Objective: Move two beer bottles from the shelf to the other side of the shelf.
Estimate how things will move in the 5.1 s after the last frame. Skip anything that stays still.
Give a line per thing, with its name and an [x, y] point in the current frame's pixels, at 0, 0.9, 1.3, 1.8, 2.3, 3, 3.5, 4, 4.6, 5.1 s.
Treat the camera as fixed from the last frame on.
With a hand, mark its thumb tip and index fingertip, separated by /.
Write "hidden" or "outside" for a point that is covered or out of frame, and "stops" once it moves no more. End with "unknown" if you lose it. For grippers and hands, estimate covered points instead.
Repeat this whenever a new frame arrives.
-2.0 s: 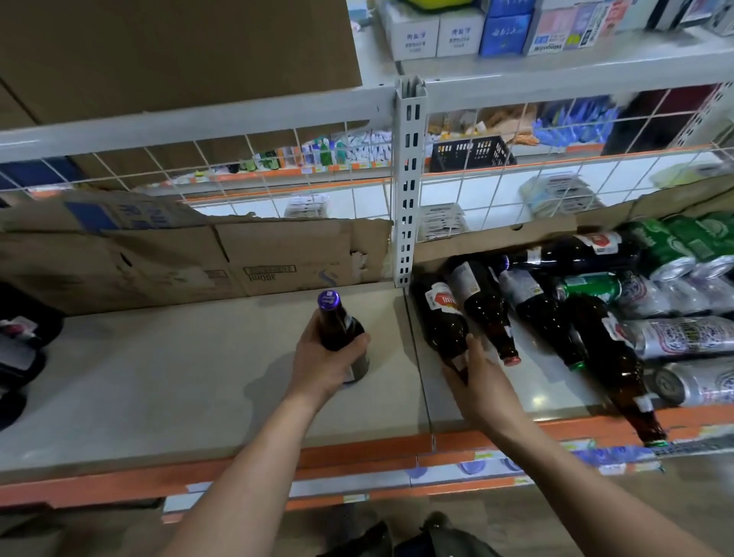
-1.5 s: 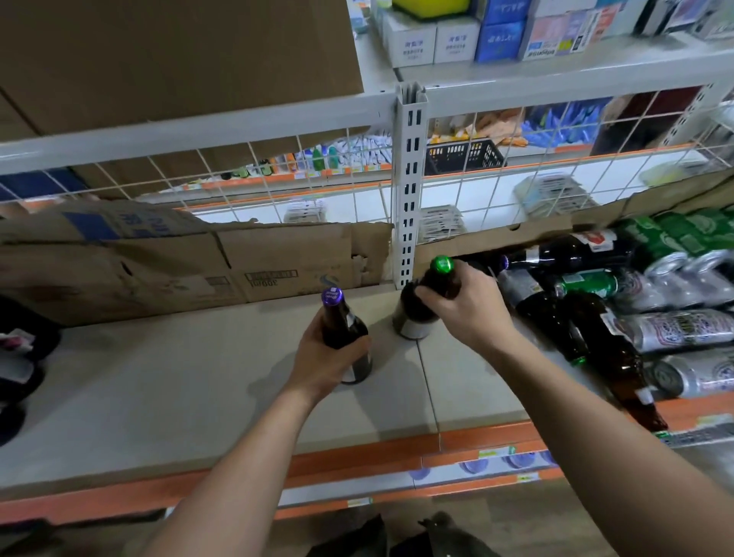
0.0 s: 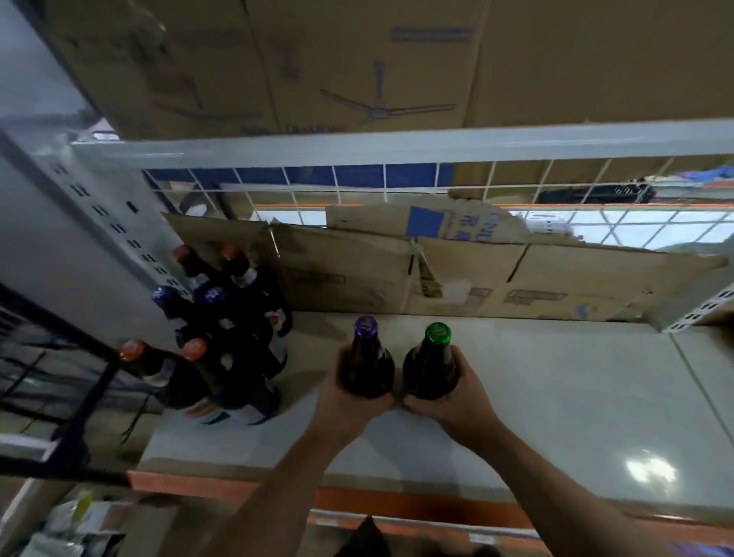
dark beer bottle with purple cap: [367, 362] [356, 299] stops
dark beer bottle with green cap: [431, 366] [410, 301] [409, 299] [407, 293] stops
dark beer bottle with red cap: outside outside outside outside outside outside outside outside [730, 353] [718, 352]
left hand: [387, 400]/[370, 365] [374, 341]/[356, 305] [378, 340]/[355, 308] [466, 358]/[460, 309] outside outside outside outside outside outside
right hand: [405, 407]/[423, 361] [386, 342]/[404, 308] [377, 341]/[408, 300] [536, 366]/[576, 317] outside outside outside outside outside outside

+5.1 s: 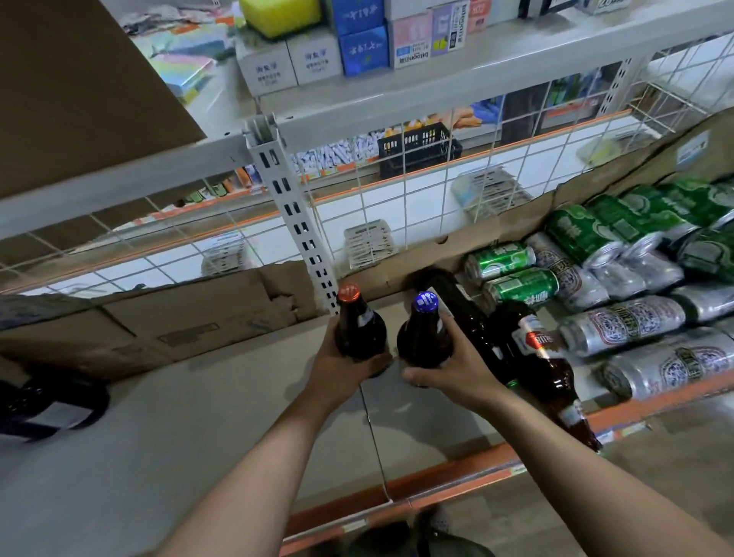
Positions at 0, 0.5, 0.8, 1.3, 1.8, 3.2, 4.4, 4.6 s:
dark beer bottle with red cap: [360, 330] [361, 328] [347, 337] [247, 384] [53, 473] outside outside outside
dark beer bottle with blue cap: [424, 336] [424, 337] [426, 339] [323, 357] [117, 447] [7, 444] outside outside
left hand: [389, 355]/[362, 331] [387, 361]/[362, 330] [374, 369]/[353, 333] [279, 411]/[253, 384] [89, 495]/[69, 467] [8, 487]/outside [159, 438]/[140, 398] [320, 404]/[306, 362]
right hand: [407, 376]/[418, 325] [402, 381]/[420, 328] [405, 379]/[419, 336] [309, 403]/[323, 362] [109, 494]/[130, 448] [13, 488]/[60, 431] [188, 431]/[231, 370] [349, 417]/[394, 359]

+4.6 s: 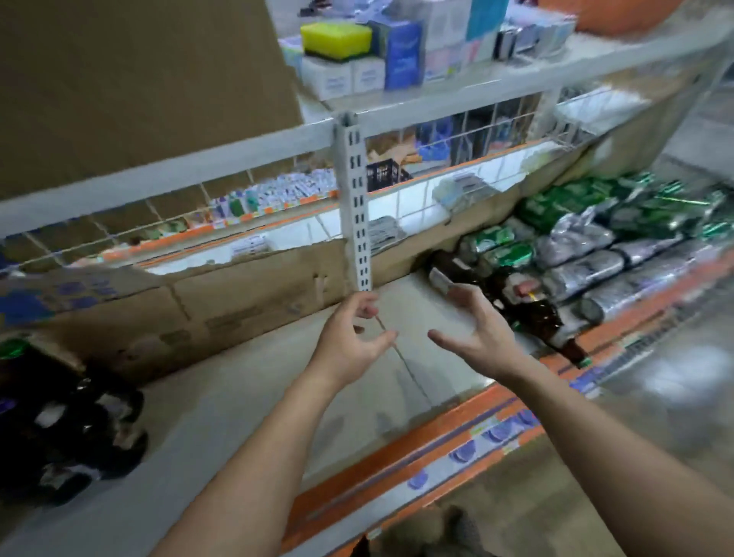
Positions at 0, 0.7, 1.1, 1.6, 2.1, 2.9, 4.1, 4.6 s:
dark beer bottle with green cap: [456, 279] [469, 295] [474, 282] [460, 267] [455, 273] [105, 518] [23, 509] outside
brown beer bottle with green cap and red label: [532, 312] [527, 300] [544, 288] [528, 266] [513, 273] [205, 463] [97, 474] [73, 488]
left hand: [396, 335]/[382, 302] [456, 304]/[478, 265] [478, 294]/[477, 255] [490, 284]/[463, 260] [491, 287]/[459, 267] [146, 552]/[108, 514] [59, 549]/[30, 507] outside
right hand: [428, 335]/[445, 297] [557, 322]/[547, 276] [569, 300]/[568, 273] [527, 245]/[540, 227] [502, 292]/[515, 271] [184, 523]/[198, 465] [65, 546]/[114, 467] [109, 520]/[135, 434]

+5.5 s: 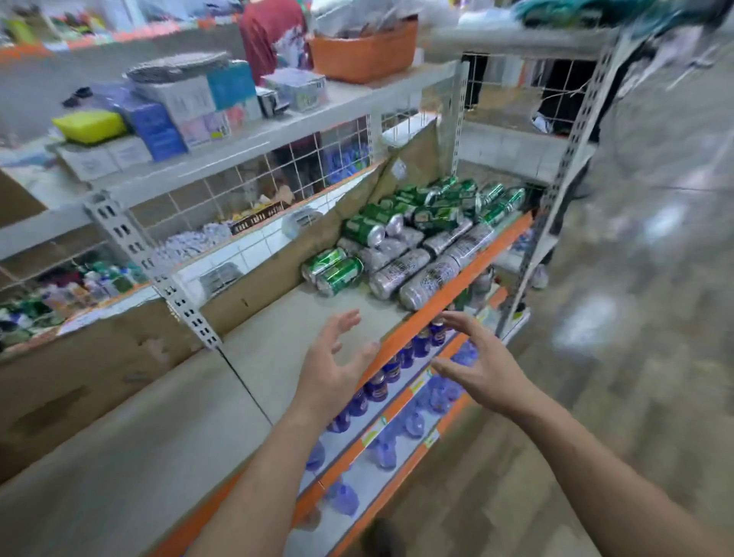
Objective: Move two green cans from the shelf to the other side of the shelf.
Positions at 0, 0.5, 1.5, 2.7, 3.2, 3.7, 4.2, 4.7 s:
green can: [436, 218] [436, 218] [425, 204] [133, 369] [76, 441] [139, 386] [213, 377] [176, 404]
green can: [456, 201] [456, 201] [458, 185] [198, 326] [142, 387] [210, 337] [262, 340] [234, 360]
left hand: [378, 343]/[362, 314] [382, 251]/[372, 234] [450, 204]/[430, 189] [170, 357]/[130, 352] [113, 434]/[72, 430] [174, 383]/[138, 371] [242, 376]/[210, 364] [208, 398]/[188, 396]
right hand: [429, 362]/[438, 317] [434, 261]/[444, 233] [452, 184]/[455, 171] [199, 357]/[197, 325] [129, 421]/[126, 378] [200, 371]/[198, 331] [259, 366]/[255, 332] [225, 390]/[223, 363]

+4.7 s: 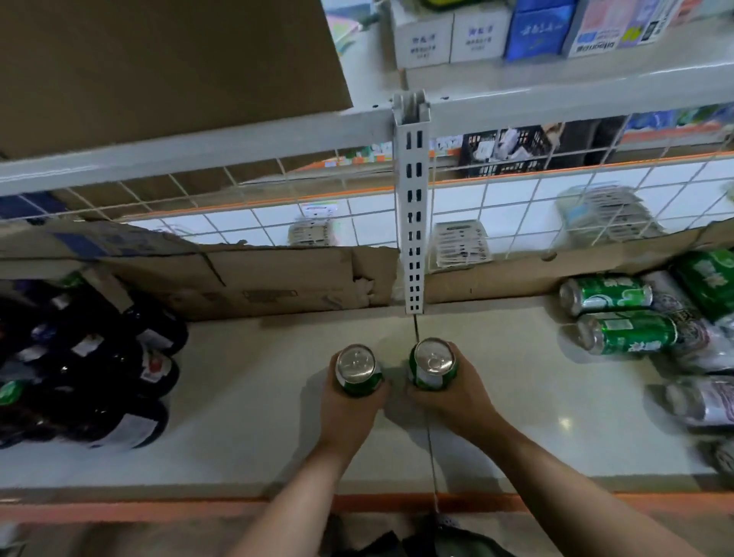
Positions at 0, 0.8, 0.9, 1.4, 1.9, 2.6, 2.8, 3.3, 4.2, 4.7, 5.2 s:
green can: [358, 372] [212, 391] [214, 378] [232, 317] [225, 317] stops
green can: [432, 365] [256, 390] [257, 376] [269, 312] stops
green can: [627, 332] [627, 332] [627, 332] [627, 332] [627, 332] [627, 332] [610, 334] [597, 317] [542, 320] [510, 316] [495, 313]
green can: [606, 294] [606, 294] [606, 294] [606, 294] [606, 294] [606, 294] [606, 294] [606, 294] [606, 294] [587, 297] [571, 316]
left hand: [387, 388]/[371, 370] [229, 420]/[220, 392] [231, 407]/[215, 376] [247, 348]/[227, 323] [239, 373]/[234, 339] [604, 371]/[602, 320] [599, 374]/[573, 316] [599, 366]/[571, 307] [561, 354]/[541, 300] [530, 341]/[510, 300] [511, 349]/[482, 298]
right hand: [407, 392]/[420, 358] [251, 422]/[263, 381] [249, 408]/[265, 368] [256, 339]/[274, 309] [285, 361]/[323, 311] [653, 383]/[684, 328] [644, 361]/[633, 302] [605, 348]/[619, 296] [549, 346]/[547, 292] [594, 318]/[610, 285] [594, 335]/[595, 288]

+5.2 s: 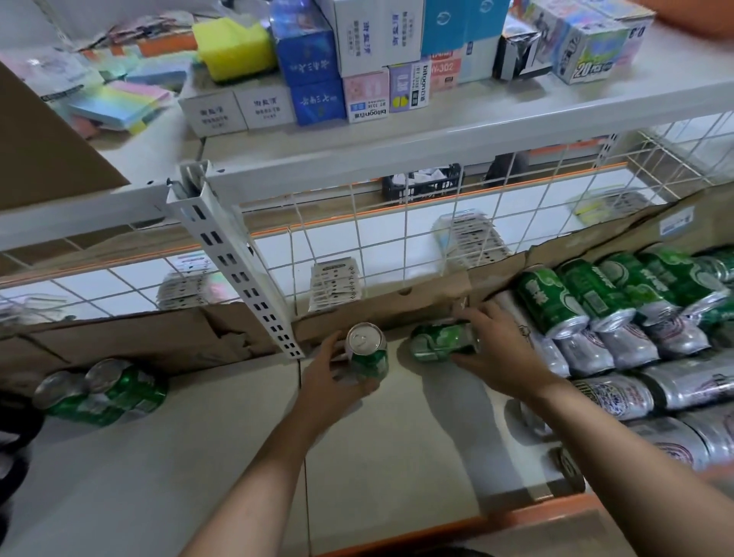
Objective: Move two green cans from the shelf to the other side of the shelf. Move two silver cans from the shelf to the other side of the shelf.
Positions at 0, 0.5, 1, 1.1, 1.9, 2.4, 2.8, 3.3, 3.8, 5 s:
green can: [367, 350] [366, 351] [364, 348] [365, 348] [323, 357] [106, 462] [27, 490] [64, 447] [57, 441] [57, 441]
green can: [443, 341] [419, 335] [406, 338] [406, 338] [380, 347] [198, 437] [90, 481] [99, 449] [88, 438] [123, 445]
tall silver can: [534, 339] [534, 339] [534, 339] [534, 339] [534, 339] [534, 339] [534, 339] [534, 339] [534, 339] [429, 363]
left hand: [379, 387]/[352, 337] [382, 386]/[353, 334] [378, 380]/[357, 337] [382, 379]/[357, 335] [349, 382]/[322, 346] [136, 481]/[111, 437] [55, 509]/[39, 472] [75, 485]/[68, 453] [46, 491]/[19, 462] [421, 410]/[414, 346]
right hand: [453, 361]/[451, 316] [412, 353]/[423, 301] [397, 368]/[407, 304] [397, 368]/[407, 312] [369, 385]/[382, 332] [184, 471]/[191, 423] [67, 514]/[103, 461] [94, 484]/[126, 434] [83, 485]/[132, 415] [434, 409]/[453, 372]

